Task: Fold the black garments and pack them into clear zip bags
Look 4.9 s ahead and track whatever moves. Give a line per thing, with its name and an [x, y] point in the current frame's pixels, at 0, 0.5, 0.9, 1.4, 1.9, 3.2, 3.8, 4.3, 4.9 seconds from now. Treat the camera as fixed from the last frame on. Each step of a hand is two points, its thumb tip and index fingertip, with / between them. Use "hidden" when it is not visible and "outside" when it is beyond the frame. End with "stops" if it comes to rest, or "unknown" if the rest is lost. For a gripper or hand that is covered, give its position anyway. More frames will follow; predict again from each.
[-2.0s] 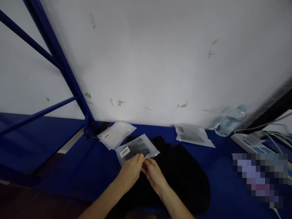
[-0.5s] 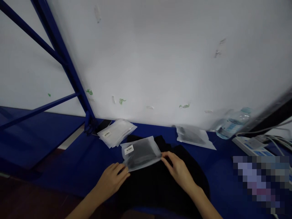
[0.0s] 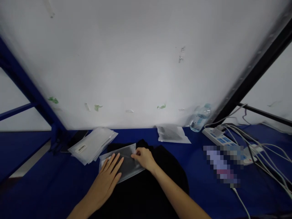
clear zip bag with black garment inside: [123, 162] [170, 128] [173, 131] [179, 133] stops
black garment: hidden [145, 175] [145, 175] [136, 177] [138, 179] [141, 183] [142, 169] [143, 170] [129, 171]
left hand: [120, 173]/[125, 158] [119, 176]/[120, 159] [119, 177]/[120, 160] [114, 144]/[115, 142] [111, 171]/[114, 167] unknown
right hand: [131, 155]/[134, 157] [180, 122]/[179, 124] [166, 132]/[166, 127] [144, 137]/[146, 135] [155, 155]/[151, 153] [175, 184]/[172, 183] [169, 157]/[171, 159] [174, 154]/[178, 157] [134, 168]/[137, 165]

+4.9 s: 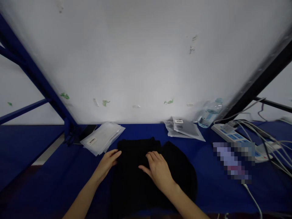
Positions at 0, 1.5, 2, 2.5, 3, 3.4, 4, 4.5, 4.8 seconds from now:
black garment: [137, 163] [136, 166] [142, 164] [141, 165] [138, 177] [142, 172] [141, 169] [136, 164] [133, 157]
clear zip bag with barcode label: hidden [104, 136] [104, 136] [104, 136] [117, 145] [131, 156] [131, 155] [124, 155] [128, 157]
left hand: [122, 150]/[123, 153] [130, 156]/[130, 154] [108, 139]/[106, 140] [107, 138]/[108, 141] unknown
right hand: [142, 160]/[145, 158] [129, 186]/[128, 168] [139, 160]/[145, 155] [139, 163]/[142, 160] [145, 177]/[141, 167] [145, 167]/[142, 159] [140, 165]/[136, 160] [140, 164]/[138, 163] [135, 158]/[135, 162]

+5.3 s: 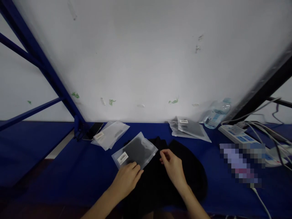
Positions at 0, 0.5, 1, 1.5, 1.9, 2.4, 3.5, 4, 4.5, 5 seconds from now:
black garment: [136, 153] [136, 153] [137, 152] [140, 152] [139, 150] [171, 125] hidden hidden hidden hidden
clear zip bag with barcode label: [135, 153] [134, 154] [135, 154] [138, 153] [137, 152] [169, 126] [199, 125] stops
black garment: hidden hidden hidden hidden hidden [159, 167] [152, 174] [158, 174] [158, 178] [158, 177]
left hand: [142, 170]/[141, 173] [151, 155]/[155, 151] [151, 157]/[153, 157] [131, 171]/[130, 171] [138, 157]/[142, 145] [139, 162]/[140, 146] [126, 150]/[128, 150] [133, 165]/[139, 155] unknown
right hand: [158, 152]/[157, 153] [157, 149]/[156, 148] [155, 148]/[156, 154] [157, 145]/[158, 151] [145, 144]/[145, 148] [179, 126]/[179, 131] [165, 144]/[162, 143] [177, 142]/[177, 142] [195, 179]/[189, 174] [197, 177]/[194, 175]

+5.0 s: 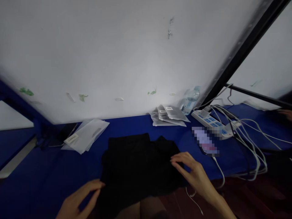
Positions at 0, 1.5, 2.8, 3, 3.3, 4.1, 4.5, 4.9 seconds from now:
black garment: [139, 169] [129, 159] [128, 164] [132, 160] [133, 159] [134, 170] [134, 165] [135, 158]
clear zip bag with barcode label: [87, 134] [87, 134] [87, 134] [87, 134] [85, 133] [125, 152] [130, 150] [129, 148]
left hand: [97, 183]/[102, 178] [111, 152]/[112, 151] [101, 147]/[103, 147] [93, 138]/[91, 138] [91, 137]/[90, 141] [126, 160]/[126, 165] [122, 168]/[127, 168] [127, 165]/[129, 165]
right hand: [172, 162]/[170, 161] [142, 151]/[142, 151] [122, 174]/[123, 162] [131, 157]/[140, 150] [128, 161]/[134, 153] [135, 168]/[130, 162] [138, 167]/[130, 157] [140, 151]/[137, 152]

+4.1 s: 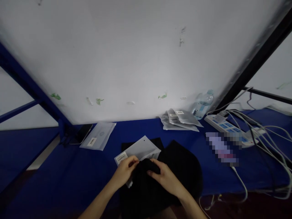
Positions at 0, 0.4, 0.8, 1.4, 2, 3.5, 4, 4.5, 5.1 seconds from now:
black garment: [146, 172] [146, 168] [146, 160] [146, 159] [144, 159] [140, 161] [145, 144] [179, 115] hidden
clear zip bag with barcode label: [138, 154] [142, 152] [141, 150] [141, 153] [142, 158] [138, 163] [144, 146] [179, 114] [179, 116]
left hand: [139, 161]/[139, 167] [136, 169]/[140, 170] [139, 167]/[141, 167] [144, 165]/[145, 169] [141, 164]/[146, 150] [116, 190]/[125, 182] unknown
right hand: [148, 170]/[143, 164] [150, 169]/[142, 159] [152, 154]/[149, 155] [152, 158]/[153, 162] [153, 164]/[149, 160] [169, 155]/[164, 150] [158, 140]/[157, 141] [183, 111]/[186, 107] [155, 136]/[156, 134]

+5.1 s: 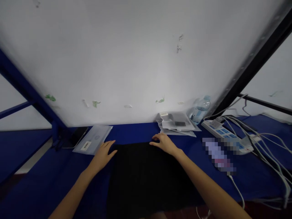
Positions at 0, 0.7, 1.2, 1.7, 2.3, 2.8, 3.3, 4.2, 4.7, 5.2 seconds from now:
black garment: [146, 176] [149, 183] [148, 184] [147, 177] [150, 165] [143, 168] [144, 169] [139, 175] [142, 177] [141, 191]
clear zip bag with barcode label: [93, 139] [93, 139] [93, 139] [93, 139] [93, 139] [93, 139] [93, 139] [92, 139] [101, 141] [122, 158]
left hand: [115, 148]/[116, 143] [119, 186]/[125, 170] unknown
right hand: [151, 141]/[152, 139] [168, 147]/[170, 147] [184, 172]/[177, 167] [183, 176]/[181, 176] [183, 159]/[186, 161] [166, 156]/[166, 155] [163, 159]/[169, 158] [129, 195]/[127, 177] [137, 205]/[133, 193] [143, 179]/[146, 175]

